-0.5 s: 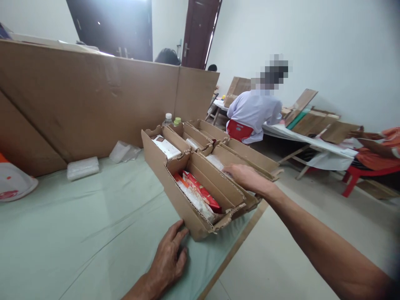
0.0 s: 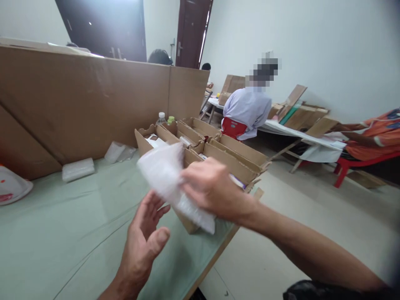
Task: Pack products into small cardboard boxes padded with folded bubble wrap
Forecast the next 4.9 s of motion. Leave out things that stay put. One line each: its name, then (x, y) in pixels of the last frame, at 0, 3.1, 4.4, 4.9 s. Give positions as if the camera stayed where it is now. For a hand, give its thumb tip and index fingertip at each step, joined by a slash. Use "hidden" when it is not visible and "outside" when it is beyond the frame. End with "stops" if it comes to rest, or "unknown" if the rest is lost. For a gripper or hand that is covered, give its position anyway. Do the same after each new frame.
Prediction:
large bubble wrap sheets: (172, 182) (118, 230) hidden hidden
left hand: (166, 219)/(158, 190) (119, 230)/(115, 224) unknown
right hand: (184, 184)/(186, 183) (234, 111)/(232, 114) unknown

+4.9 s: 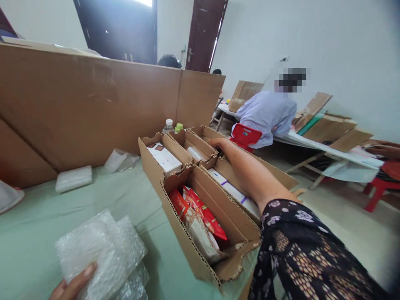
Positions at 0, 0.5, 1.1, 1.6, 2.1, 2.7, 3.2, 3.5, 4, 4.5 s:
large bubble wrap sheets: hidden (108, 255) (101, 263) (50, 249) (39, 197) stops
square bubble wrap piece: (194, 154) (194, 154) (193, 152) (172, 107) (80, 179) stops
folded bubble wrap pad: hidden hidden hidden hidden hidden hidden hidden (164, 166) outside (34, 164)
right hand: (198, 148)/(199, 147) (191, 123)/(191, 130) (182, 144)/(183, 142) (166, 106)/(170, 110) (87, 140)/(85, 144) (170, 174)/(170, 174) unknown

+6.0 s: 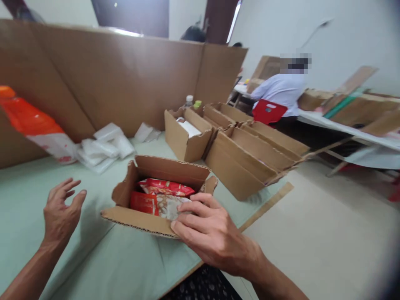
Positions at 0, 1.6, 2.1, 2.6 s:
cardboard box with red snack packets: (161, 197) hidden (36, 186) (40, 183)
clear bubble wrap sheet: (144, 133) (144, 133) (148, 144) (146, 188)
right hand: (186, 236)/(179, 232) (137, 142)/(134, 137) (149, 143)/(150, 137) (148, 197)/(147, 193)

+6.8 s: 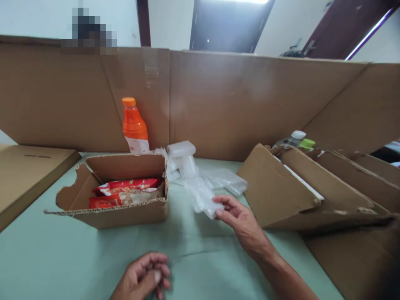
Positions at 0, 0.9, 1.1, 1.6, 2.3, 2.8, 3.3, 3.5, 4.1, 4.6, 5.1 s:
bubble wrap strip: (204, 198) (199, 235) (200, 257) outside (191, 294) (187, 275) (184, 291) (184, 285) (179, 299) outside (193, 202)
left hand: (159, 265)/(165, 258) (158, 273)/(162, 265) (156, 274)/(159, 256) outside/(171, 277) outside/(184, 297) (171, 296)/(174, 262) outside/(179, 291) outside/(179, 298) (166, 295)/(168, 266) outside/(173, 282) (93, 225)/(104, 217)
right hand: (212, 207)/(208, 199) (216, 255)/(202, 227) (214, 244)/(202, 234) (216, 253)/(211, 238) outside outside outside outside (189, 299)/(189, 283) outside (199, 216)/(203, 205)

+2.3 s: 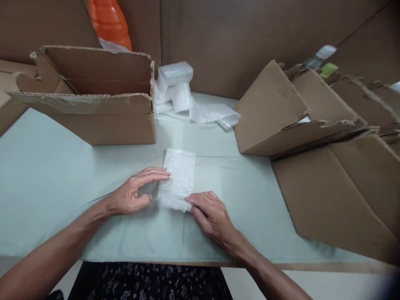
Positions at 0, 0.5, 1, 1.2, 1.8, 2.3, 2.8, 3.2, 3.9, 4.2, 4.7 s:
cardboard box with red snack packets: (97, 96) (97, 96) (97, 96) (97, 96) (97, 96) (97, 96) (104, 93) (96, 97) (117, 106) (150, 106) (109, 153)
bubble wrap strip: (177, 179) (176, 171) (172, 179) (172, 176) (169, 185) (171, 190) (182, 90) (112, 106) (124, 109) stops
left hand: (153, 192)/(171, 179) (162, 182)/(165, 163) (162, 187)/(168, 179) (163, 193)/(168, 181) (158, 182)/(161, 167) (156, 184)/(163, 171) (80, 120)/(88, 108) (79, 124)/(88, 121) unknown
right hand: (191, 203)/(184, 200) (186, 197)/(180, 189) (187, 196)/(181, 188) (181, 196)/(174, 191) (177, 185)/(177, 179) (183, 190)/(178, 188) (186, 91)/(193, 88) (119, 94)/(117, 98) (151, 124)/(154, 108) (177, 130)/(182, 131) (153, 148)/(156, 135)

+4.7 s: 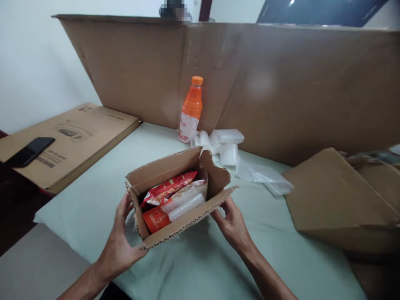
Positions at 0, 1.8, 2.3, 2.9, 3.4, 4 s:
cardboard box with red snack packets: (176, 198) (146, 120) stops
cardboard box with white carton: (341, 200) (341, 200) (341, 200) (370, 214) outside (257, 223)
left hand: (152, 237)/(126, 195) (135, 153)/(125, 140) (152, 181)/(150, 172) (202, 221)/(203, 204) (212, 241)/(219, 214) (214, 230)/(209, 212)
right hand: (209, 204)/(210, 191) (152, 178)/(149, 166) (155, 182)/(156, 174) (384, 221)/(391, 218) unknown

